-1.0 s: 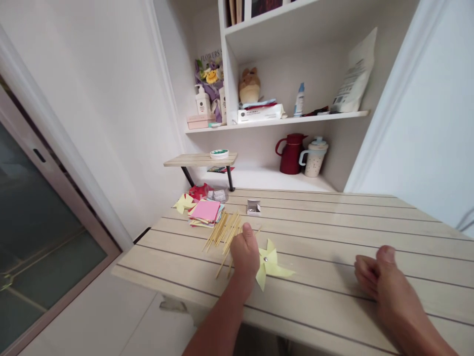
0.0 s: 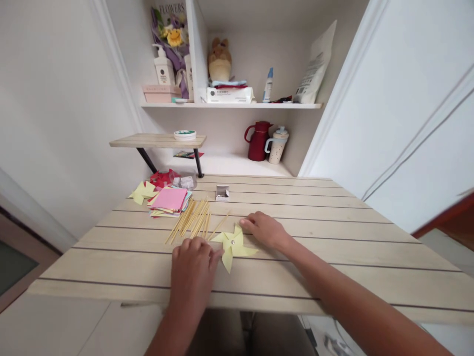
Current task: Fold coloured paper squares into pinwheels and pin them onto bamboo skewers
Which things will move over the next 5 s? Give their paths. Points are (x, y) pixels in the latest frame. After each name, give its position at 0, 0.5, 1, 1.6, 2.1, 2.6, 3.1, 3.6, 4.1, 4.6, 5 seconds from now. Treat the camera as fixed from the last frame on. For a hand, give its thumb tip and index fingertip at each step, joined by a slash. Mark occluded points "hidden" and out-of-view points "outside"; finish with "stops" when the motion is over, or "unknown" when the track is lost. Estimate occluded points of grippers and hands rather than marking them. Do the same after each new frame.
yellow paper pinwheel: (233, 242) (232, 242) (239, 227) (244, 219) (242, 228) (248, 238) (247, 239) (247, 238) (243, 229) (245, 227) (249, 236)
left hand: (218, 250)/(212, 259) (223, 264)/(219, 258) (231, 249)/(211, 227) (242, 228)/(237, 221) (232, 234)/(239, 230) (231, 237)/(245, 234) (235, 236)/(246, 235) (235, 237)/(245, 235) (238, 229)/(243, 230) (241, 229)/(244, 229) (236, 235)/(248, 232)
right hand: (242, 220)/(246, 226) (235, 238)/(245, 239) (245, 224)/(251, 226) (253, 217)/(256, 218) (252, 241)/(263, 206) (257, 228)/(253, 232) (255, 227)/(253, 236) (257, 228)/(252, 235) (247, 226)/(250, 230) (248, 224)/(253, 227) (256, 227)/(254, 232)

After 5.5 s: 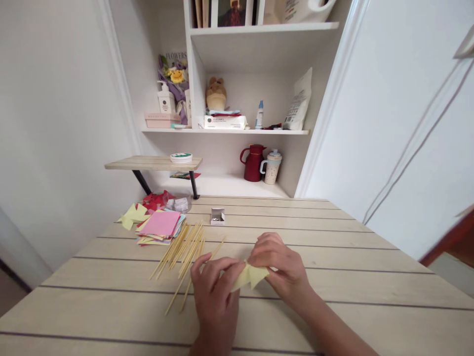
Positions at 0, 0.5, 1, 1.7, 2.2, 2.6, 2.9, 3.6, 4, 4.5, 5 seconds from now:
yellow paper pinwheel: (250, 275) (250, 272) (249, 272) (256, 278) (257, 280) (255, 276) (252, 266) (270, 244) stops
left hand: (230, 274)/(246, 268) (233, 272)/(246, 269) (231, 271)/(244, 268) (234, 272)/(249, 271) (234, 274)/(250, 270) (232, 273)/(250, 270) (239, 268)/(245, 258) (174, 291)/(180, 282) (177, 297)/(181, 291) (180, 302)/(183, 289) (179, 306)/(185, 292)
right hand: (258, 264)/(251, 269) (258, 262)/(251, 268) (255, 270)/(251, 269) (256, 266)/(255, 272) (255, 265)/(255, 272) (253, 265)/(255, 271) (255, 256)/(257, 261) (273, 240)/(277, 239) stops

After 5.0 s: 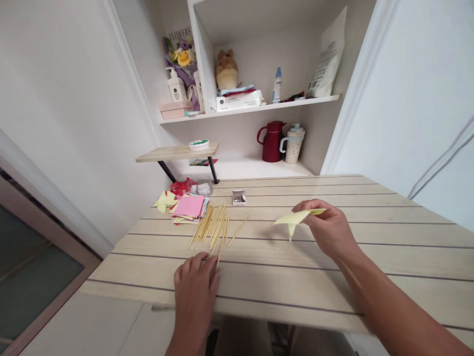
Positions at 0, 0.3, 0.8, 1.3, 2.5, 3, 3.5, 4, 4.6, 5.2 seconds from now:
yellow paper pinwheel: (295, 219) (295, 218) (294, 219) (294, 218) (292, 216) (301, 211) (305, 200) (313, 193) (318, 190) (308, 193)
bamboo skewer: (221, 243) (221, 243) (221, 243) (221, 243) (234, 252) (256, 257) (276, 262) (294, 258) (291, 232) (282, 223)
left hand: (213, 270)/(217, 260) (211, 277)/(220, 266) (209, 240)/(213, 237) (213, 239)/(213, 239) (214, 264)/(214, 274) (246, 266)/(247, 262) (261, 236)/(259, 244) (290, 244)/(281, 240) (279, 231)/(281, 234) (272, 223)/(275, 217)
right hand: (297, 216)/(302, 213) (297, 216)/(302, 213) (295, 217)/(301, 213) (296, 215)/(301, 213) (295, 215)/(301, 212) (305, 209)/(311, 207) (305, 201)/(304, 197) (312, 194)/(311, 192) (316, 191)/(318, 192) (304, 195)/(309, 199)

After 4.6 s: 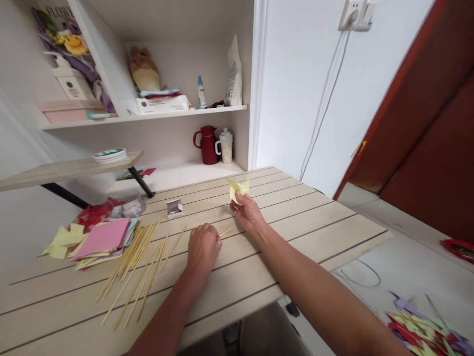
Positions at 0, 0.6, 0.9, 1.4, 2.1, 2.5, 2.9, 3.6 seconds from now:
yellow paper pinwheel: (238, 190) (231, 194) (232, 192) (203, 214) (208, 222) (212, 216) (227, 198) (222, 200)
bamboo skewer: (221, 235) (215, 227) (213, 223) (181, 211) (197, 210) (188, 216) (192, 214) (211, 222)
left hand: (214, 236)/(217, 238) (208, 230)/(211, 222) (209, 226)/(214, 229) (184, 211)/(190, 212) (198, 213)/(208, 220) (190, 211)/(192, 214) (184, 209)/(189, 208) (211, 221)/(218, 221)
right hand: (235, 192)/(239, 191) (228, 197)/(234, 199) (228, 195)/(233, 197) (206, 205)/(211, 202) (214, 210)/(216, 211) (214, 209)/(219, 206) (226, 193)/(225, 193) (221, 198)/(220, 198)

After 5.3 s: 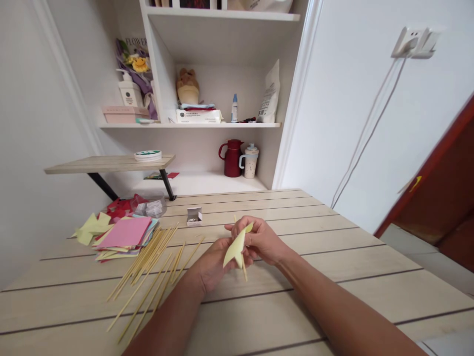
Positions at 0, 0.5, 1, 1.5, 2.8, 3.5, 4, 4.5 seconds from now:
yellow paper pinwheel: hidden (263, 226) (258, 237) (255, 243) (260, 246) (260, 246) (259, 244) (253, 225)
bamboo skewer: (241, 254) (228, 228) (238, 226) (249, 232) (246, 236) (243, 239) (242, 238) (239, 241)
left hand: (248, 246)/(252, 254) (236, 231)/(238, 236) (238, 235)/(242, 244) (250, 248)/(250, 257) (235, 248)/(242, 244) (232, 244)/(241, 243) (234, 244)/(239, 242) (239, 241)/(245, 250)

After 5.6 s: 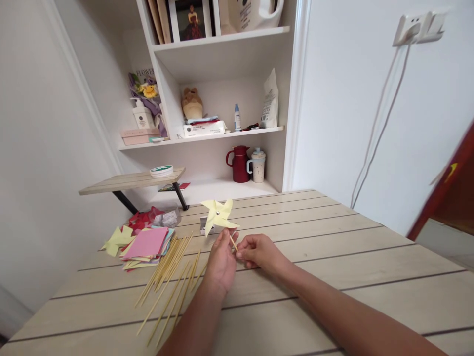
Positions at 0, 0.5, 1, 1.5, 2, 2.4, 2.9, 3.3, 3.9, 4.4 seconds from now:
yellow paper pinwheel: (218, 215) (245, 199) (218, 200) (216, 206) stops
bamboo skewer: (231, 239) (246, 220) (224, 217) (221, 217) stops
left hand: (229, 227)/(232, 228) (235, 230)/(241, 236) (228, 237)/(236, 246) (238, 239)/(245, 253) (241, 241)/(248, 254) (245, 242)/(250, 257) (251, 245)/(255, 260) (251, 245)/(254, 260) (244, 245)/(247, 258) (270, 316)/(263, 315)
right hand: (236, 255)/(241, 255) (245, 232)/(249, 236) (233, 228)/(232, 227) (227, 216)/(229, 225) (237, 221)/(233, 221) (231, 223)/(227, 224) (228, 225)/(224, 224) (229, 226)/(224, 226) (235, 235)/(233, 236) (235, 247)/(230, 246)

